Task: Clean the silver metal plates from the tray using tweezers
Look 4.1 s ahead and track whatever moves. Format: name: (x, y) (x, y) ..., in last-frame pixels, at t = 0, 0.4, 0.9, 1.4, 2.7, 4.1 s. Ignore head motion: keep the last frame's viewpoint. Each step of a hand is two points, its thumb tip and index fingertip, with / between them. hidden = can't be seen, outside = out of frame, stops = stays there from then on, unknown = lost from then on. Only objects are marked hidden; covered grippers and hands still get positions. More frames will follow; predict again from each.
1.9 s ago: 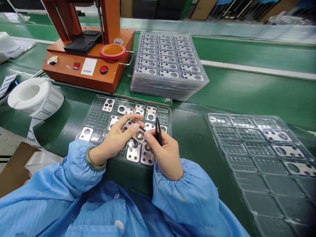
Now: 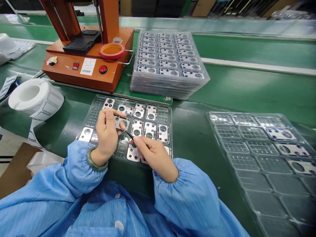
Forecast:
black tweezers: (131, 136) (134, 136) (138, 136) (134, 136) (131, 135) (136, 142)
right hand: (135, 137)/(131, 150) (134, 137)/(134, 140) (136, 139)/(137, 141) (135, 139)/(135, 143) (131, 138)/(132, 148) (127, 143)/(125, 153)

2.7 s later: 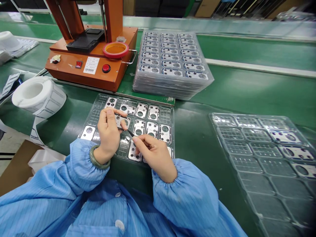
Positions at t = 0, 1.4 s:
black tweezers: (133, 135) (138, 142)
right hand: (134, 137)/(134, 147) (130, 143)/(127, 152)

